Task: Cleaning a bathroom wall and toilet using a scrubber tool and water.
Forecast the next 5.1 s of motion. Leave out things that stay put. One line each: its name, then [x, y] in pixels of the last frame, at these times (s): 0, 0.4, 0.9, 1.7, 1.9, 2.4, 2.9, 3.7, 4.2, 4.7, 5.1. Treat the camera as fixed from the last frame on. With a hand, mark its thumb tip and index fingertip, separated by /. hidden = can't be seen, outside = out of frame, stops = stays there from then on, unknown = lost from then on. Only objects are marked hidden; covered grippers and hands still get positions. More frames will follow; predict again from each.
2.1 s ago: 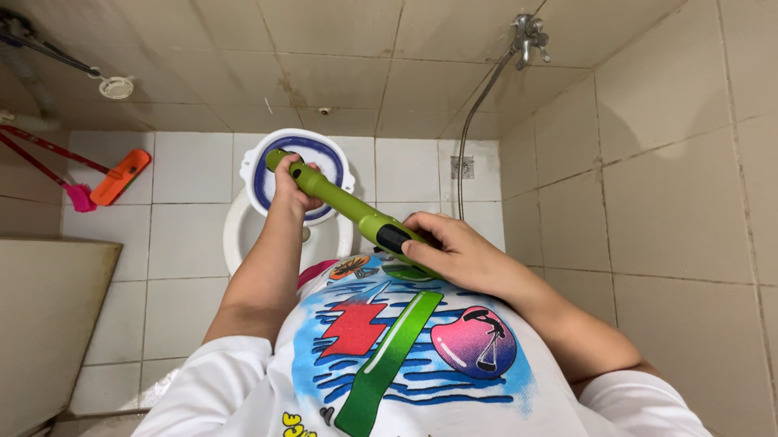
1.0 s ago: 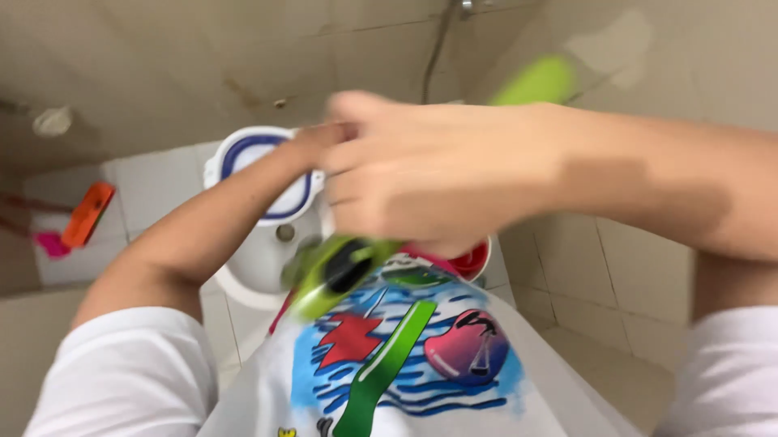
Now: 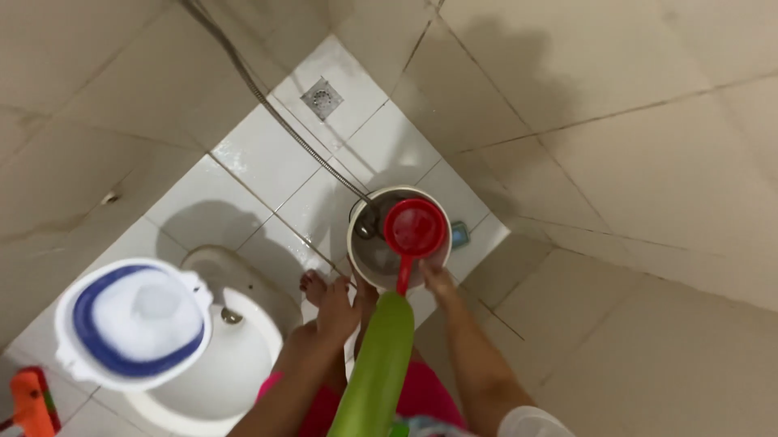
green electric scrubber: [374, 376] [368, 370] [385, 368] [374, 361] [366, 399] [382, 400] [397, 366] [492, 362] [492, 342] [464, 343] [437, 359]
red plastic water dipper: [413, 231] [410, 237] [267, 122] [435, 283] [418, 269] [419, 248] [443, 258] [271, 73] [276, 225] [269, 172] [241, 157]
left hand: [361, 292]/[348, 278] [342, 299]/[323, 278] [256, 207]/[222, 187] [285, 251]/[266, 241] [312, 271]/[299, 259] [344, 301]/[332, 287] [323, 271]/[316, 263] [332, 218]/[333, 217] [271, 240]/[282, 251] [263, 235]/[286, 233] [261, 222]/[279, 204]
right hand: [420, 258]/[429, 265] [403, 262]/[402, 264] [307, 170]/[303, 173] [437, 281]/[433, 297] [432, 293]/[427, 294] [419, 287]/[428, 279] [448, 321]/[455, 322] [299, 225]/[309, 231] [328, 274]/[332, 295] [302, 193]/[304, 220] [298, 231]/[307, 247]

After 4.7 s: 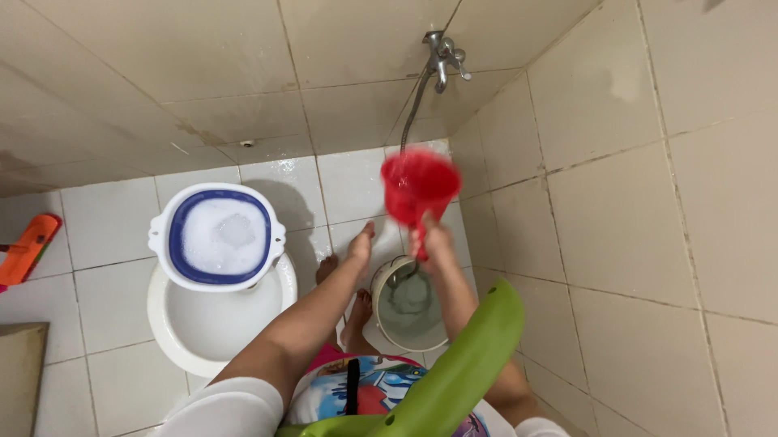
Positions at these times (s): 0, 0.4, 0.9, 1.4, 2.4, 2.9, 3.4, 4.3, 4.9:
green electric scrubber: [456, 379] [438, 373] [435, 375] [419, 367] [391, 344] [329, 285] [302, 228] [300, 189] [310, 202]
red plastic water dipper: [419, 188] [425, 172] [427, 192] [419, 214] [379, 177] [372, 161] [391, 143] [408, 142] [408, 143]
left hand: [370, 222]/[374, 232] [385, 213]/[393, 211] [404, 199]/[395, 184] [404, 221]/[402, 218] [391, 206]/[393, 216] [385, 187]/[386, 189] [401, 164]/[400, 172] [411, 161]/[410, 168] [412, 161]/[415, 168]
right hand: [429, 211]/[419, 226] [426, 227]/[419, 241] [430, 208]/[422, 215] [429, 248]/[422, 260] [410, 224]/[403, 233] [465, 93]/[464, 100] [449, 82]/[438, 97] [451, 70]/[444, 79] [473, 82]/[466, 81]

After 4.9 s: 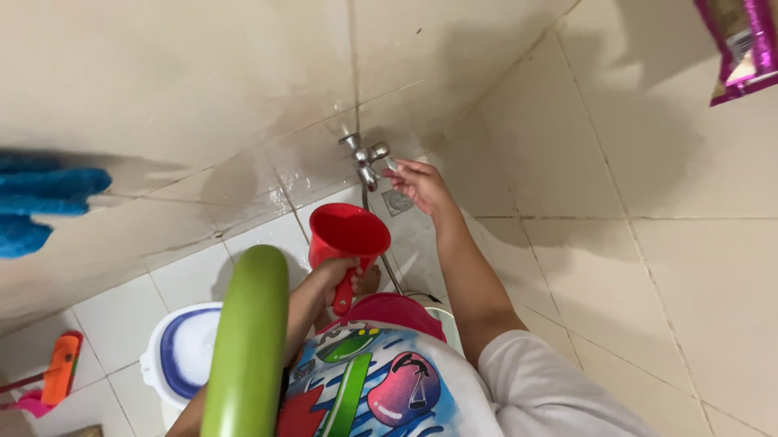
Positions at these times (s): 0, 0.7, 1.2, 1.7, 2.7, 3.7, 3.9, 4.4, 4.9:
green electric scrubber: [247, 354] [274, 393] [346, 435] outside outside outside outside outside outside
red plastic water dipper: [348, 240] [336, 266] [427, 342] [439, 376] [430, 427] [367, 359] [381, 398] [369, 343] [392, 412]
left hand: [357, 259]/[360, 267] [353, 292]/[356, 300] [388, 373]/[374, 354] [394, 419]/[389, 390] [381, 405]/[364, 379] [299, 348]/[295, 333] [319, 368]/[329, 364] [306, 378]/[308, 364] [326, 410]/[338, 399]
right hand: [399, 166]/[392, 162] [370, 280]/[382, 298] [407, 359]/[403, 365] [424, 408]/[438, 399] outside [358, 404]/[362, 392] [374, 404]/[369, 407] [349, 392]/[345, 391] [377, 433]/[378, 434]

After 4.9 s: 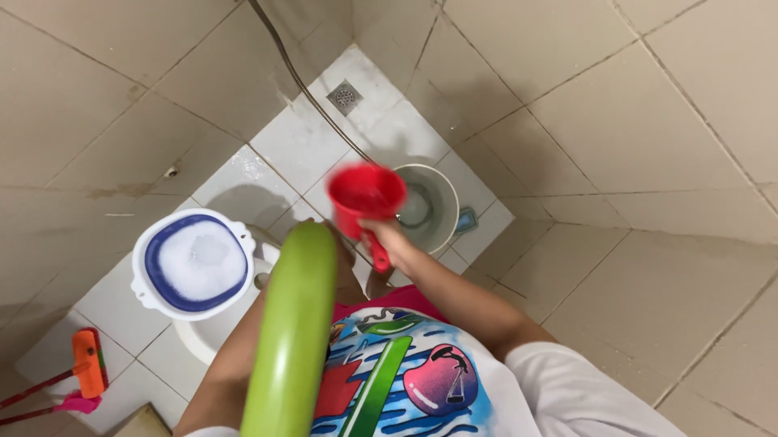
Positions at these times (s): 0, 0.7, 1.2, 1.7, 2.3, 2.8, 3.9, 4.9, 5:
green electric scrubber: [292, 340] [316, 341] [343, 329] [375, 320] [380, 340] [376, 368] [504, 333] [480, 305] [478, 304]
red plastic water dipper: [366, 200] [291, 66] [419, 227] [343, 89] [417, 229] [414, 223] [397, 90] [362, 231] [347, 206]
left hand: [305, 212]/[318, 211] [318, 218]/[321, 215] [316, 217]/[316, 216] [324, 205]/[320, 205] [334, 234]/[329, 228] [349, 283]/[343, 277] [386, 186]/[399, 183] [313, 223]/[302, 223] [309, 217]/[297, 217]
right hand: [359, 220]/[362, 224] [326, 137]/[317, 137] [421, 233]/[416, 236] [353, 123]/[349, 129] [421, 253]/[420, 254] [428, 276]/[434, 269] [386, 196]/[389, 195] [358, 220]/[361, 231] [348, 201]/[349, 214]

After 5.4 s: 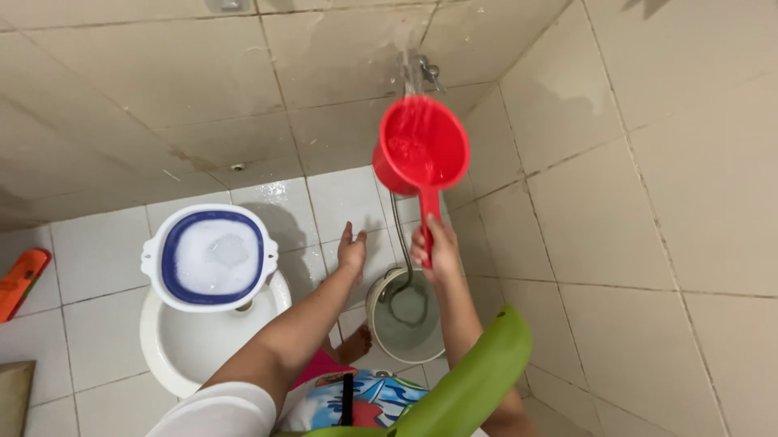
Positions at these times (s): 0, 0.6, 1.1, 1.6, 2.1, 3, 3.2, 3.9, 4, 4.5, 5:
green electric scrubber: [459, 391] [455, 382] [424, 367] [413, 377] [424, 399] [408, 409] [407, 412] outside [381, 433] [354, 293] [330, 257]
red plastic water dipper: [421, 148] [373, 214] [368, 162] [436, 291] [524, 184] [428, 308] [421, 307] [421, 297] stops
left hand: [364, 231]/[347, 222] [335, 234]/[317, 235] [326, 233]/[310, 230] [363, 244]/[356, 239] [391, 250]/[380, 243] [374, 242]/[380, 272] [365, 247]/[375, 273] [351, 290]/[345, 279] [351, 271]/[342, 269] [175, 300]/[172, 306] [272, 255]/[316, 244]
right hand: [431, 215]/[427, 224] [379, 220]/[384, 231] [403, 221]/[400, 235] [473, 234]/[466, 235] [516, 231]/[505, 235] [436, 312]/[433, 318] [439, 309]/[450, 312] [443, 423]/[436, 405] [453, 393]/[441, 374] [474, 305]/[485, 288] [403, 283]/[408, 266]

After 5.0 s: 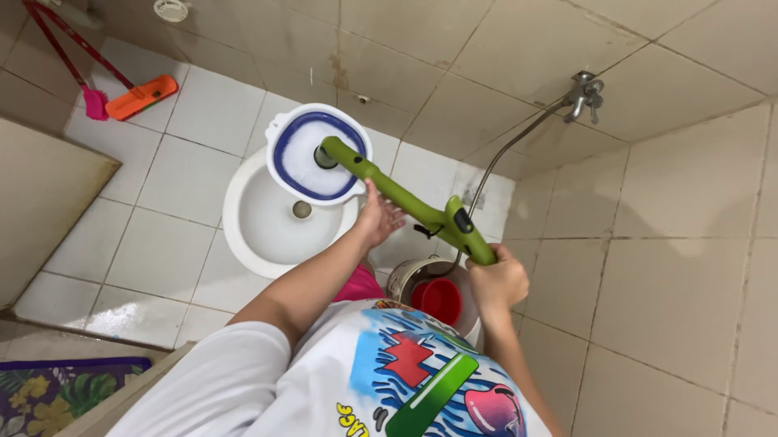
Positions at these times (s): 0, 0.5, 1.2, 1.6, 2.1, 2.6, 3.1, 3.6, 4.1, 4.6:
green electric scrubber: [416, 206] [403, 214] [394, 209] [395, 215] [380, 217] [370, 234] [383, 238] [567, 263] [657, 198] [621, 174]
left hand: [365, 179]/[399, 194] [375, 174]/[383, 183] [371, 174]/[381, 184] [370, 179]/[381, 190] [361, 193]/[382, 206] [351, 193]/[351, 202] [374, 201]/[370, 204] [611, 233]/[603, 206] outside/[767, 132] [696, 152]/[701, 135]
right hand: [475, 258]/[488, 247] [456, 230]/[441, 238] [438, 228]/[427, 242] [453, 226]/[432, 248] [369, 226]/[371, 224] [370, 254]/[371, 248] [386, 266]/[385, 257] [527, 300]/[546, 283] [597, 223]/[619, 215] [567, 182]/[562, 190]

